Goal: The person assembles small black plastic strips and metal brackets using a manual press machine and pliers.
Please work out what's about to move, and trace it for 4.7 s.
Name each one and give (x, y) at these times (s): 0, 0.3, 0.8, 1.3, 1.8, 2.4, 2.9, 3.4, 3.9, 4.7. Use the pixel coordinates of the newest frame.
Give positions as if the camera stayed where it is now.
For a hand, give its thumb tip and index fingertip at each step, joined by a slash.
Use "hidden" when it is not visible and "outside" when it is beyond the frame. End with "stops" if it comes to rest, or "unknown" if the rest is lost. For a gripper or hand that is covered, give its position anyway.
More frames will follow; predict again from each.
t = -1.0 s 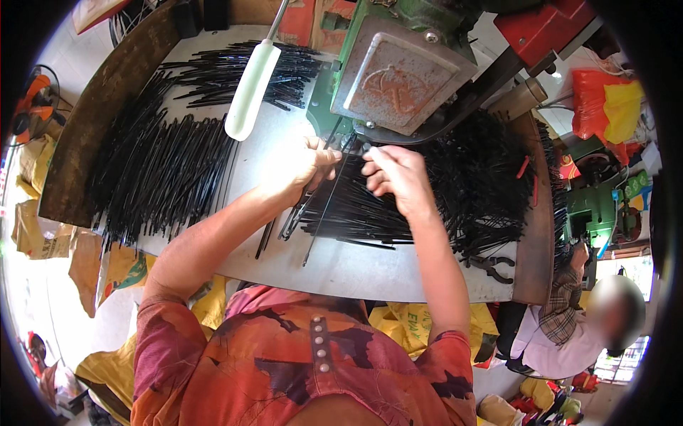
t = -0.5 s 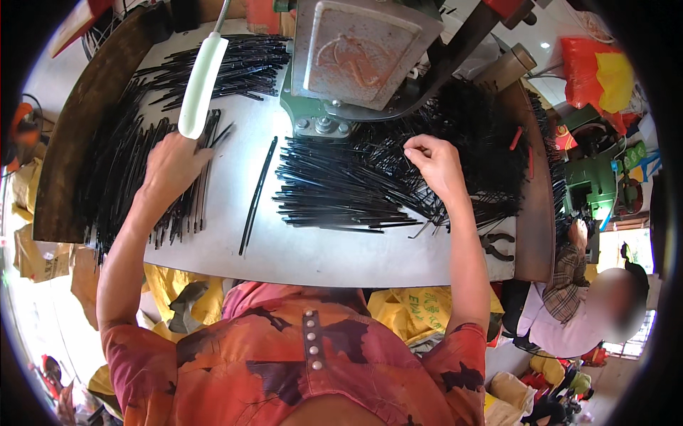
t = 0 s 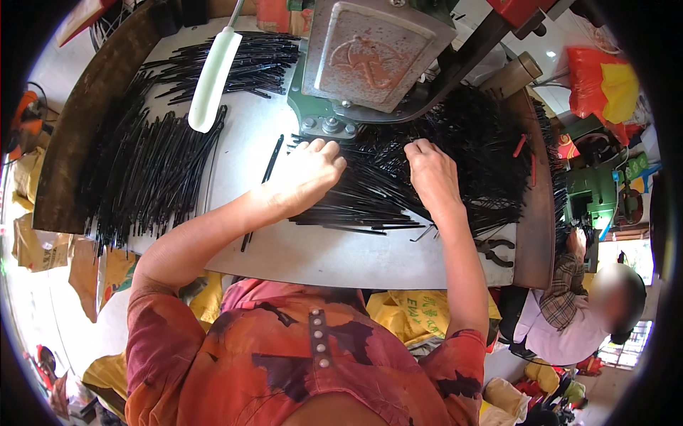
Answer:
long black double strip: (264, 190) (264, 190) (264, 190) (264, 190) (264, 190) (264, 190) (264, 190) (264, 190) (279, 172) (275, 165)
short black strip: hidden hidden (307, 156) (302, 148) (315, 129) (319, 128) (316, 124) (314, 139) (344, 169) (359, 166)
thin black wire rod: hidden hidden (360, 156) (351, 154) (359, 128) (360, 128) (354, 124) (349, 139) (353, 160) (358, 158)
left hand: (324, 173)/(329, 170) (311, 166)/(315, 162) (314, 156)/(313, 152) (310, 133)/(311, 139) (312, 135)/(314, 127) (316, 131)/(319, 121) (306, 135)/(314, 125) (320, 138)/(312, 146) (326, 174)/(326, 181) (296, 147)/(295, 141)
right hand: (416, 157)/(413, 154) (415, 150)/(412, 145) (360, 157)/(356, 161) (349, 150)/(343, 153) (372, 126)/(367, 124) (370, 124)/(365, 120) (366, 120)/(360, 116) (353, 133)/(347, 132) (346, 150)/(343, 152) (352, 136)/(352, 152)

